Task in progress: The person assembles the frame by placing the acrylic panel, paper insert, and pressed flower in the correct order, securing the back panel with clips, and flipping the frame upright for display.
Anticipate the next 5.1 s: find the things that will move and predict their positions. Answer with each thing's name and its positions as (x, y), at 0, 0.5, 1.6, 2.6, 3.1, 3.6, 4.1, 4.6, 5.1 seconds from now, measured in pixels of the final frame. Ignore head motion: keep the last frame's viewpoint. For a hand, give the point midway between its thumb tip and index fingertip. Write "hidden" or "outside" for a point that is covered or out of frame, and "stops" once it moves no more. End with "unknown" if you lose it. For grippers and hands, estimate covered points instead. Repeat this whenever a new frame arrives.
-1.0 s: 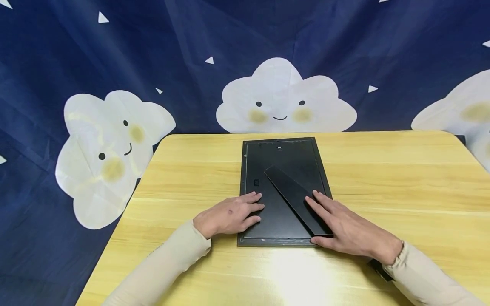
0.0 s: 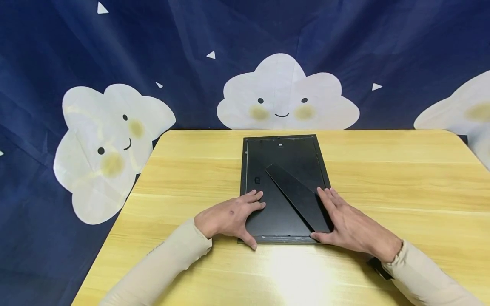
left hand: (260, 227) (260, 227) (287, 213) (289, 212) (289, 213) (289, 214) (290, 215) (290, 214) (305, 248)

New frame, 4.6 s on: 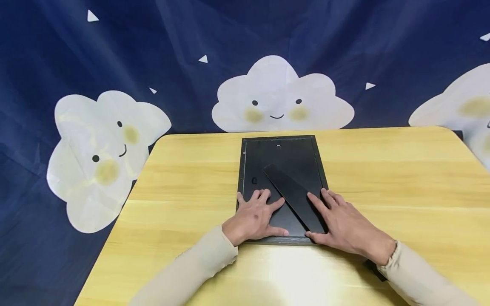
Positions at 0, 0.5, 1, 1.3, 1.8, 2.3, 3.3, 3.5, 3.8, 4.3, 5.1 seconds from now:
black picture frame with kickstand: (282, 188) (282, 188) (282, 188) (282, 188) (282, 188) (286, 190) (290, 151) (294, 144) (296, 138) (295, 141) (294, 142)
left hand: (286, 216) (301, 250) (304, 251) (301, 250) (242, 197) (244, 200) (239, 170) (239, 167) (240, 163) (240, 166) (239, 171)
right hand: (307, 214) (316, 215) (316, 212) (316, 219) (326, 194) (319, 197) (337, 175) (341, 169) (342, 163) (340, 162) (337, 158)

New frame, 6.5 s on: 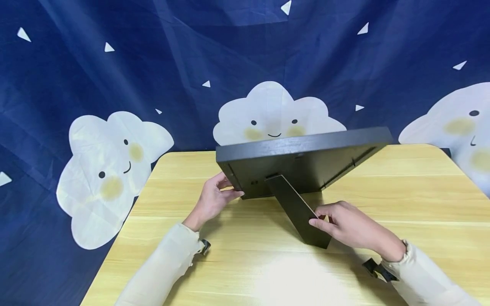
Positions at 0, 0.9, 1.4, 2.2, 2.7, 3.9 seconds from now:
black picture frame with kickstand: (295, 164) (299, 163) (298, 163) (300, 171) (300, 168) (298, 182)
left hand: (240, 188) (238, 189) (236, 189) (246, 211) (275, 228) (244, 181)
right hand: (317, 226) (313, 231) (339, 167) (318, 184) (293, 216) (354, 183)

